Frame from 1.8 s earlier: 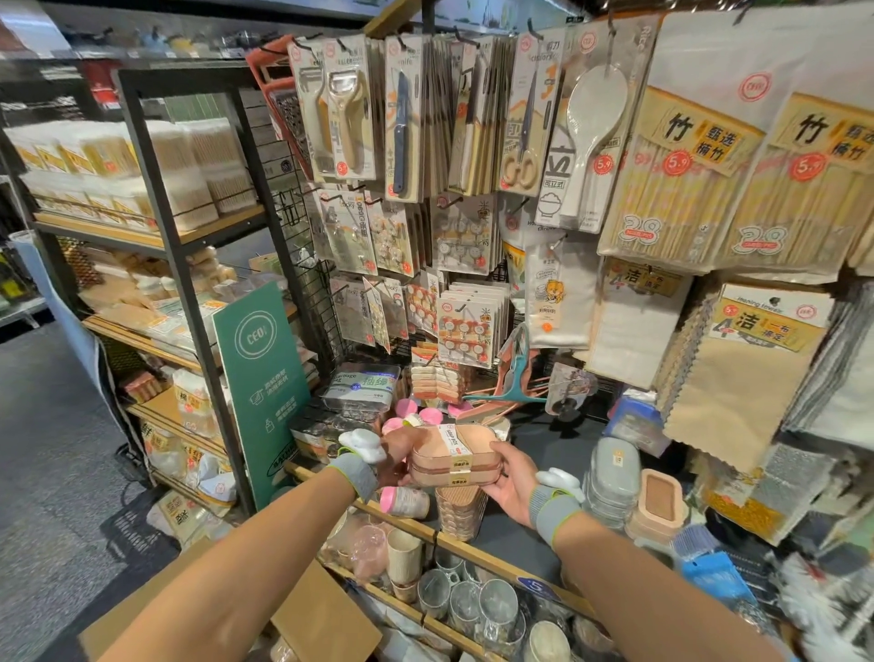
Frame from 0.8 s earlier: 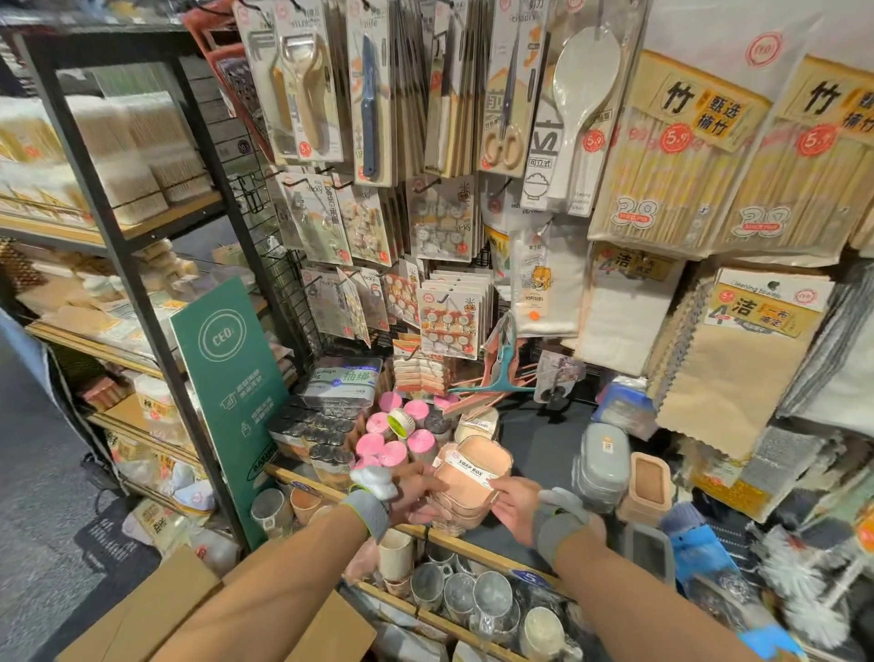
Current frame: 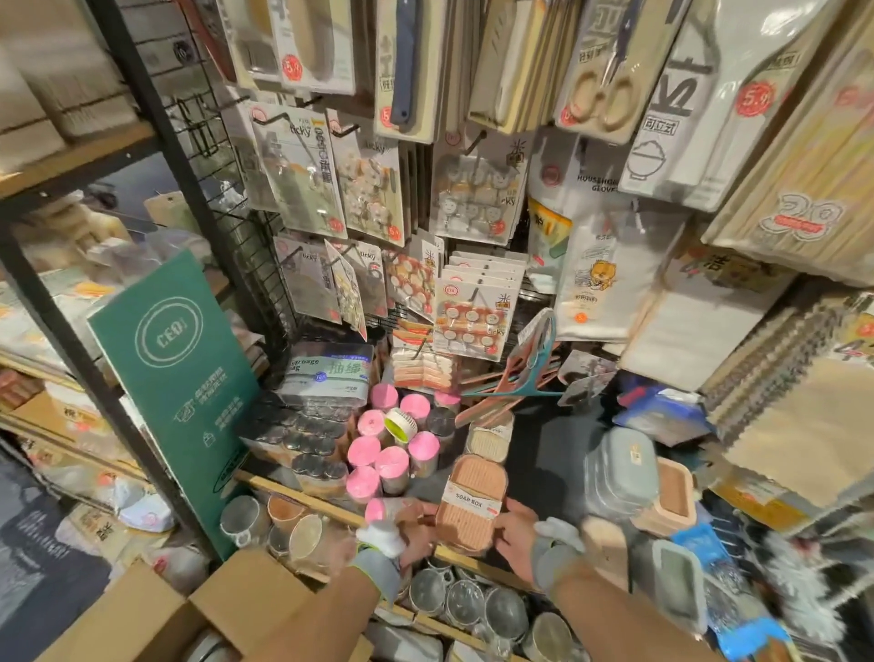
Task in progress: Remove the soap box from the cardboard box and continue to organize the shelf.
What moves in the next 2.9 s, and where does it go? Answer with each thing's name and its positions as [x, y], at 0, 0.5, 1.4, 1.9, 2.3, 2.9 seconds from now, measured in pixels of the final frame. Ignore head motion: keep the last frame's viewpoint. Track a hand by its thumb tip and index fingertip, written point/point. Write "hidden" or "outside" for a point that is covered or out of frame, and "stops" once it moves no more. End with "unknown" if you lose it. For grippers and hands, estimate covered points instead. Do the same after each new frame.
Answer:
ribbed pink soap box with white label band: [472, 502] [469, 483] stops
left hand: [452, 527]/[450, 518] [455, 512]/[445, 502] [450, 507]/[445, 497] [449, 509]/[439, 495] [446, 515]/[439, 499] [452, 509]/[443, 511]
right hand: [496, 529]/[485, 503] [487, 503]/[481, 488] [491, 513]/[487, 490] [484, 511]/[485, 496] [485, 515]/[486, 499] [484, 504]/[494, 490]

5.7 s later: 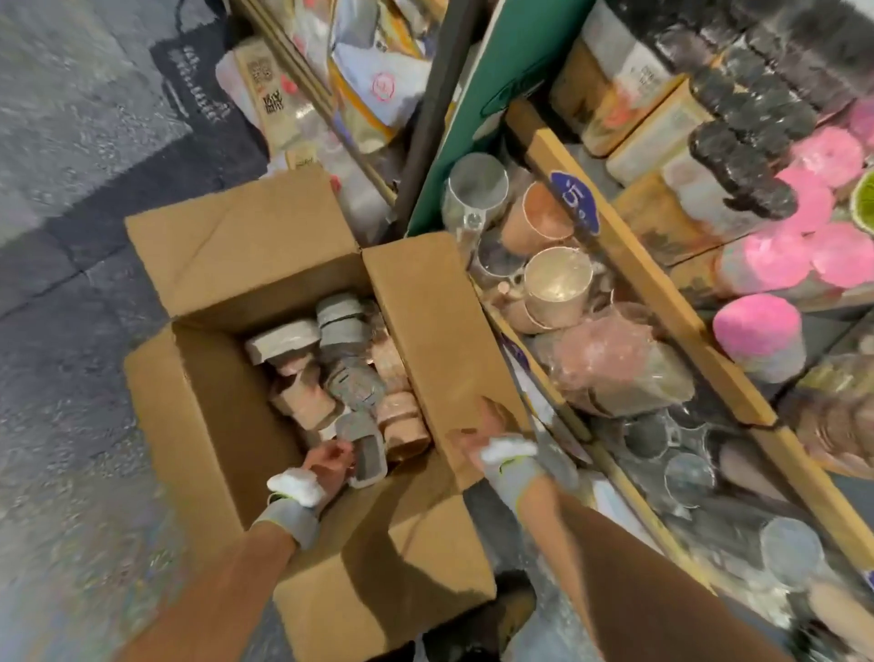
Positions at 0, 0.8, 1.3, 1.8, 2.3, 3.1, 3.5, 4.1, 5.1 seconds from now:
smooth peach soap box: [402, 426] [402, 426] [402, 426] [402, 426] [410, 429] [390, 415] [423, 453] [585, 636] hidden
left hand: [346, 455]/[353, 458] [374, 439]/[378, 435] [384, 432]/[383, 424] [402, 412]/[391, 390] [401, 432]/[390, 406] [382, 421]/[364, 404] unknown
right hand: [450, 427]/[476, 394] [441, 423]/[446, 381] [439, 426]/[447, 378] [437, 422]/[446, 378] [435, 421]/[447, 378] [469, 424]/[478, 407] [487, 461]/[499, 423] outside outside

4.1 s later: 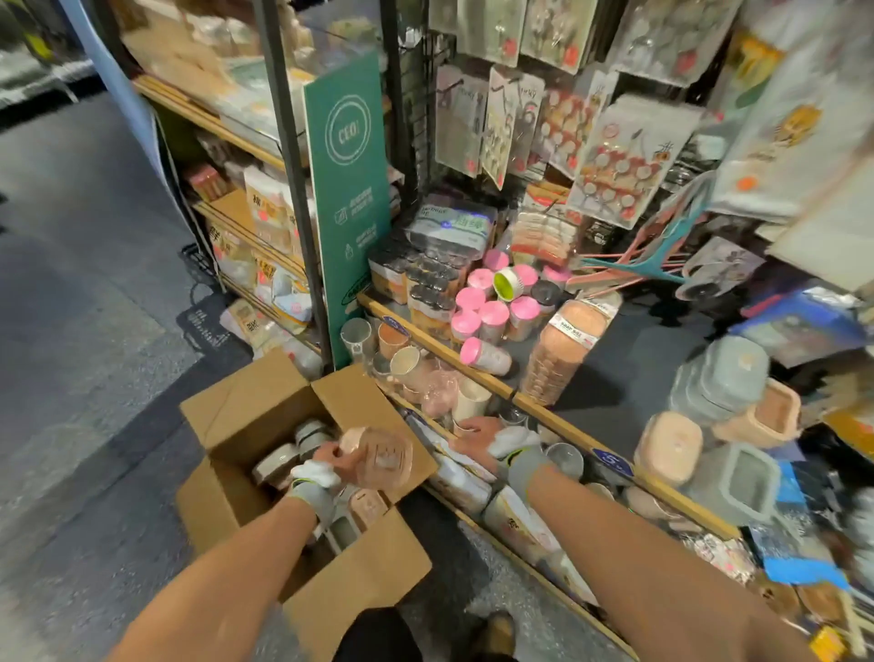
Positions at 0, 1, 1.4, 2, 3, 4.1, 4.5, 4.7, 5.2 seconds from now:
smooth peach soap box: [376, 457] [646, 413] [697, 445] [712, 450] [719, 454] [663, 410] [679, 419] [680, 423] [703, 426]
left hand: [369, 437]/[351, 460] [599, 380]/[586, 397] [639, 394]/[634, 414] [652, 404]/[642, 444] [682, 434]/[674, 426] [634, 414]/[636, 402] [663, 438]/[641, 424] [667, 445]/[642, 428] [703, 449]/[667, 439]
right hand: [452, 439]/[462, 424] [694, 477]/[704, 409] [747, 512]/[757, 436] [759, 496]/[765, 457] [769, 475]/[749, 473] [720, 418]/[709, 417] [735, 440]/[723, 445] [760, 479]/[743, 484] [790, 503]/[770, 500]

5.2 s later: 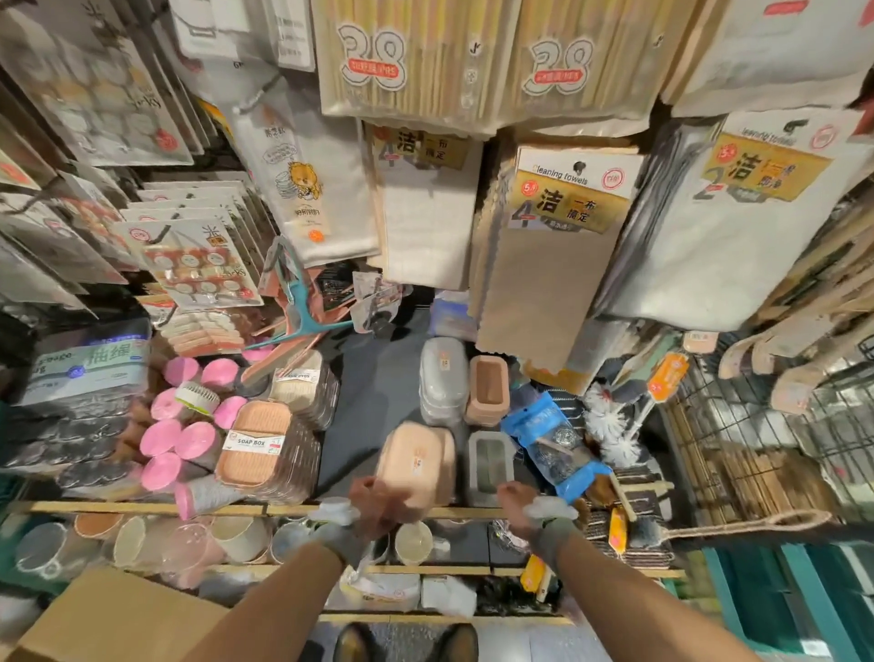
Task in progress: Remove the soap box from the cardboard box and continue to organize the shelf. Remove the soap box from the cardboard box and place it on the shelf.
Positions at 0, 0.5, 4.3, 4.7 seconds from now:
smooth peach soap box: [411, 467] [429, 458] [436, 463] [436, 463]
left hand: [415, 494]/[396, 492] [433, 484]/[420, 475] outside outside
right hand: [501, 491]/[489, 498] [502, 478]/[500, 476] outside outside

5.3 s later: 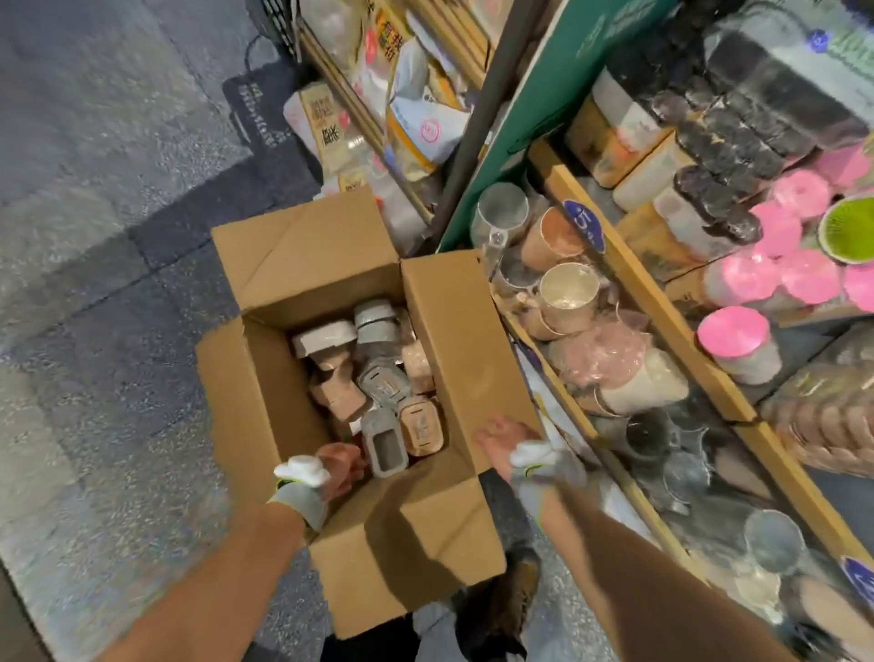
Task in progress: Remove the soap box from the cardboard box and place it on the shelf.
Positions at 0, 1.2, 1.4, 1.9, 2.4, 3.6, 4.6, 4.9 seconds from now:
gray soap box with clear window: [384, 442] [384, 442] [384, 442] [386, 440] [385, 436] [403, 442] stops
left hand: [353, 452]/[361, 455] [390, 431]/[382, 423] [391, 429]/[378, 412] [389, 446]/[382, 422] [388, 458]/[383, 429] [389, 421]/[386, 405] [385, 427]/[394, 433] [379, 425]/[385, 432]
right hand: [482, 427]/[487, 415] [458, 418]/[472, 387] [458, 420]/[471, 387] [459, 422]/[471, 388] [459, 421]/[471, 387] [460, 416]/[471, 390] [419, 455]/[426, 437] [411, 459]/[424, 432]

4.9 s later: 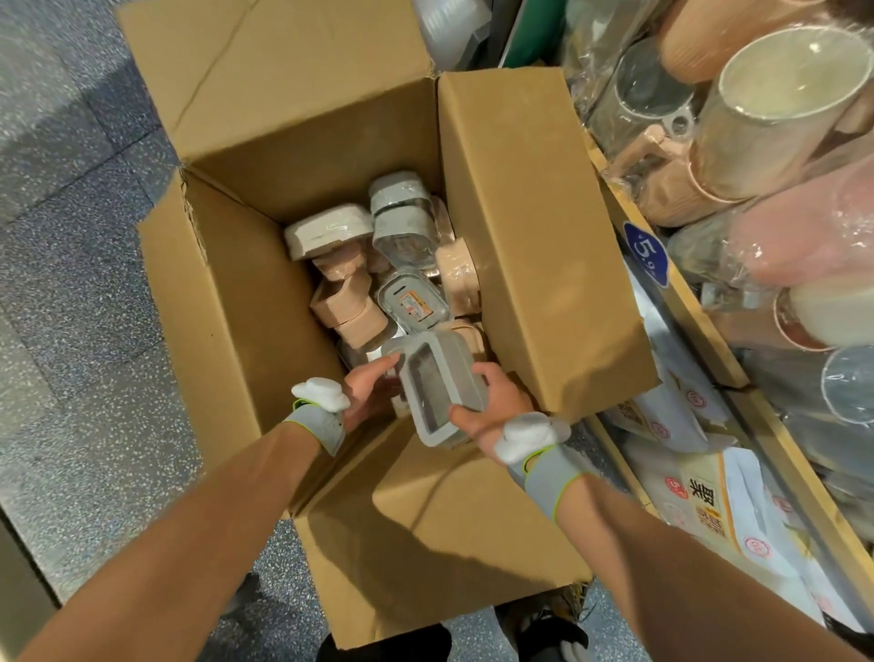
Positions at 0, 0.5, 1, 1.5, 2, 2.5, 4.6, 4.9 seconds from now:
gray soap box with clear window: [437, 386] [459, 371] [462, 370] [463, 370] [462, 374] [454, 384] hidden hidden
gray soap box with clear window: hidden [409, 368] [410, 379] [413, 382] [414, 391] [391, 376] hidden hidden
left hand: [400, 354]/[409, 364] [401, 353]/[391, 339] [406, 380]/[396, 354] [402, 393]/[395, 358] [403, 397]/[399, 367] [390, 387]/[383, 366] unknown
right hand: [447, 405]/[469, 366] [454, 382]/[481, 357] [455, 384]/[484, 358] [457, 387]/[484, 361] [461, 391]/[485, 365] [468, 400]/[486, 362] unknown

